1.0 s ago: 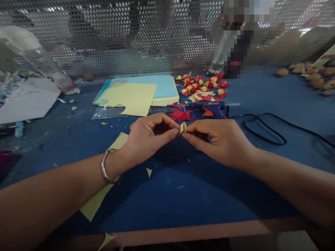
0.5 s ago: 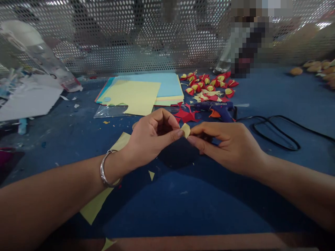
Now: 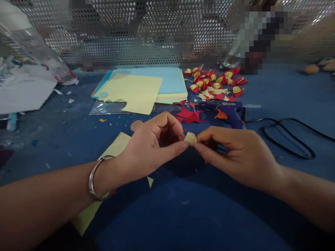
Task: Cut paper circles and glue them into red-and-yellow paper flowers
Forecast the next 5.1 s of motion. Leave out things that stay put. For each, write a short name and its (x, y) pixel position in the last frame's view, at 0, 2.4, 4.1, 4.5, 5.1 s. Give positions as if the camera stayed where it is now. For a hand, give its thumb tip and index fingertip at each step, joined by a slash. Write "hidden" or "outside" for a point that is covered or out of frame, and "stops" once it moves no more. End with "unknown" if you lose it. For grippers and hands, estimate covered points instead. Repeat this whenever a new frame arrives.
small folded yellow-and-red paper piece: (191, 139) (191, 159) (189, 149) (194, 159) (189, 149)
left hand: (194, 148)/(179, 138) (180, 161)/(202, 163) (188, 159)/(194, 146) (187, 164)/(198, 157) (184, 157)/(190, 138)

